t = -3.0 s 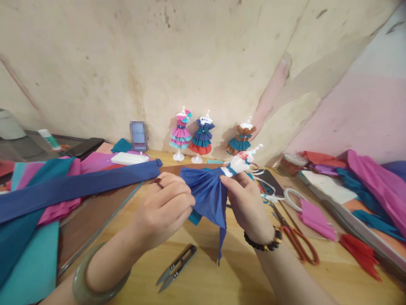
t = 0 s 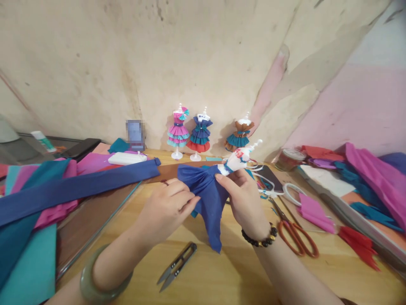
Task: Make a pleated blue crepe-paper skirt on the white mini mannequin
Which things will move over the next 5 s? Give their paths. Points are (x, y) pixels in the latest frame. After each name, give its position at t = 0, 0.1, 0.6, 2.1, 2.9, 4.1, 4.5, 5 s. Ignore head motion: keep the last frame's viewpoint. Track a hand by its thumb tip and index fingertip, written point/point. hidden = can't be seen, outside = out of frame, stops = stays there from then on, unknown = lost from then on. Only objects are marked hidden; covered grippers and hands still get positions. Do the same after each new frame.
white mini mannequin: (226, 169) (225, 168) (212, 178) (202, 187) (198, 194) (201, 185) (199, 185) (197, 188)
blue crepe-paper skirt: (208, 195) (207, 195) (199, 198) (194, 223) (187, 230) (195, 223) (195, 223) (191, 229)
left hand: (198, 195)/(193, 203) (199, 194)/(191, 195) (203, 202)/(192, 166) (192, 186)/(190, 187) (186, 183)/(182, 192) (191, 198)/(189, 197) (192, 198)/(189, 200) (193, 199)/(181, 187)
right hand: (216, 174)/(221, 172) (215, 174)/(221, 172) (202, 188)/(208, 176) (198, 200)/(197, 181) (193, 204)/(192, 179) (201, 186)/(200, 171) (201, 186)/(198, 170) (202, 187)/(198, 166)

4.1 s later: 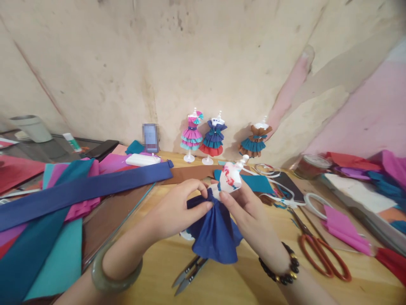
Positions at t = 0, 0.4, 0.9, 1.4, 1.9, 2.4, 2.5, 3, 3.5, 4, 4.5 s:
white mini mannequin: (219, 191) (218, 190) (216, 193) (216, 195) (207, 187) (207, 189) (207, 190) (207, 189) (209, 189) (211, 190) (213, 189)
blue crepe-paper skirt: (213, 229) (214, 229) (210, 235) (209, 241) (202, 231) (208, 235) (208, 235) stops
left hand: (209, 203)/(206, 202) (210, 204)/(206, 205) (211, 205)/(198, 191) (213, 209)/(202, 187) (204, 200)/(194, 160) (204, 202)/(195, 159) (204, 202)/(196, 160) (202, 201)/(198, 162) (205, 204)/(200, 163) (206, 203)/(203, 165) (210, 199)/(204, 165)
right hand: (219, 191)/(216, 176) (220, 192)/(216, 175) (223, 193)/(217, 171) (223, 197)/(215, 184) (212, 212)/(218, 216) (212, 212)/(207, 213) (212, 212)/(205, 213) (212, 209)/(203, 209) (210, 204)/(213, 208) (211, 203)/(213, 207) (212, 201)/(214, 207)

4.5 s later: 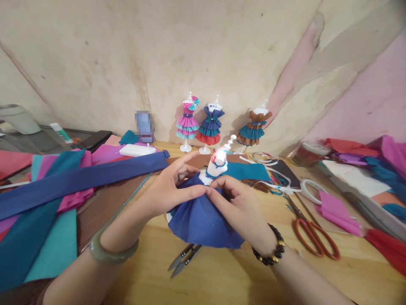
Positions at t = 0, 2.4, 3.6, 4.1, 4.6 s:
white mini mannequin: (207, 176) (188, 161) (198, 175) (198, 176) (202, 177)
blue crepe-paper skirt: (202, 219) (182, 197) (197, 214) (198, 219) (199, 218)
left hand: (204, 187)/(199, 152) (184, 163)/(181, 145) (194, 188)/(191, 151) (193, 186)/(194, 152) (196, 189)/(195, 153)
right hand: (206, 188)/(209, 195) (269, 264)/(252, 245) (200, 195)/(199, 195) (203, 195)/(194, 195) (202, 190)/(203, 195)

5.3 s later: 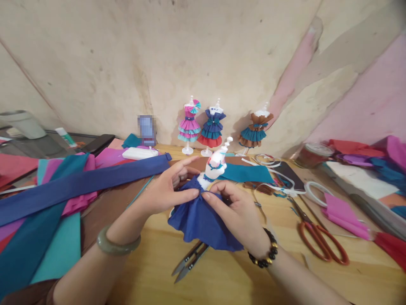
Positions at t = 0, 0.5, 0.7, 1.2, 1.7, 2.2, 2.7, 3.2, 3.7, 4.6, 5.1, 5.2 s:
white mini mannequin: (206, 180) (208, 180) (208, 180) (209, 180) (196, 167) (196, 168) (197, 165) (209, 174) (197, 165) (203, 174) (205, 186) (204, 185)
blue crepe-paper skirt: (202, 220) (203, 218) (203, 218) (203, 222) (190, 198) (188, 200) (193, 202) (200, 210) (196, 196) (199, 206) (201, 214) (201, 215)
left hand: (200, 192)/(200, 157) (202, 192)/(201, 157) (202, 193)/(202, 156) (208, 189)/(201, 151) (196, 170)/(181, 148) (196, 169)/(182, 150) (197, 168)/(182, 148) (209, 183)/(191, 153) (198, 168)/(181, 150) (203, 187)/(194, 153) (200, 204)/(203, 169) (200, 202)/(201, 171)
right hand: (204, 193)/(208, 200) (206, 190)/(211, 200) (206, 190)/(212, 199) (207, 190)/(214, 199) (199, 218)/(193, 206) (201, 225)/(188, 223) (205, 214)/(203, 209) (213, 198)/(211, 192) (207, 202)/(200, 189) (216, 191)/(215, 181) (213, 197)/(210, 192) (214, 201)/(212, 203)

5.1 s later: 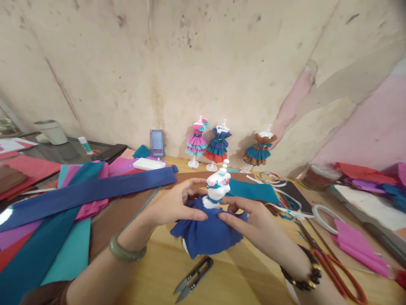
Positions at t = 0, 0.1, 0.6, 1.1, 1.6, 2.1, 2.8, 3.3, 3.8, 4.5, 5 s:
blue crepe-paper skirt: (207, 229) (207, 230) (207, 238) (208, 239) (204, 238) (205, 238) (206, 239) (207, 240) stops
left hand: (207, 219)/(210, 185) (207, 217)/(208, 186) (203, 209)/(207, 181) (204, 209)/(208, 181) (205, 208)/(210, 182) (207, 215)/(213, 183) (208, 215)/(213, 181) (210, 217)/(216, 182) (209, 214)/(217, 183) (215, 216)/(217, 179) (213, 209)/(213, 175)
right hand: (219, 213)/(216, 207) (220, 216)/(217, 218) (217, 222)/(202, 219) (212, 221)/(214, 217) (214, 221)/(210, 223) (217, 215)/(214, 218) (214, 219)/(209, 220) (215, 217)/(211, 219) (215, 217)/(217, 219) (217, 212)/(232, 217) (214, 213)/(227, 216)

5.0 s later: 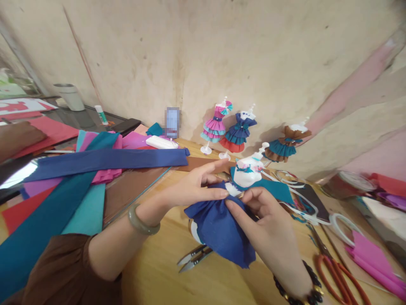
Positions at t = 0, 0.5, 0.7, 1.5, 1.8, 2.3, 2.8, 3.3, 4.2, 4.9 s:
white mini mannequin: (234, 188) (226, 171) (225, 170) (226, 173) (234, 185) (231, 191) (230, 192) (233, 188) stops
blue crepe-paper skirt: (221, 225) (221, 202) (214, 198) (210, 201) (217, 216) (216, 222) (215, 223) (219, 219) (222, 220) (224, 220)
left hand: (230, 195)/(232, 161) (225, 175)/(215, 152) (223, 173)/(211, 154) (223, 178)/(216, 154) (230, 193)/(224, 158) (228, 200)/(226, 162) (222, 199)/(225, 157) (226, 192)/(226, 183) (228, 194)/(227, 181) (232, 198)/(231, 184)
right hand: (230, 199)/(243, 205) (225, 214)/(237, 190) (226, 215)/(217, 202) (216, 223)/(207, 216) (236, 191)/(241, 170) (236, 193)/(234, 182) (234, 196)/(234, 184) (235, 190)/(237, 182) (238, 187)/(237, 179) (240, 187)/(238, 178)

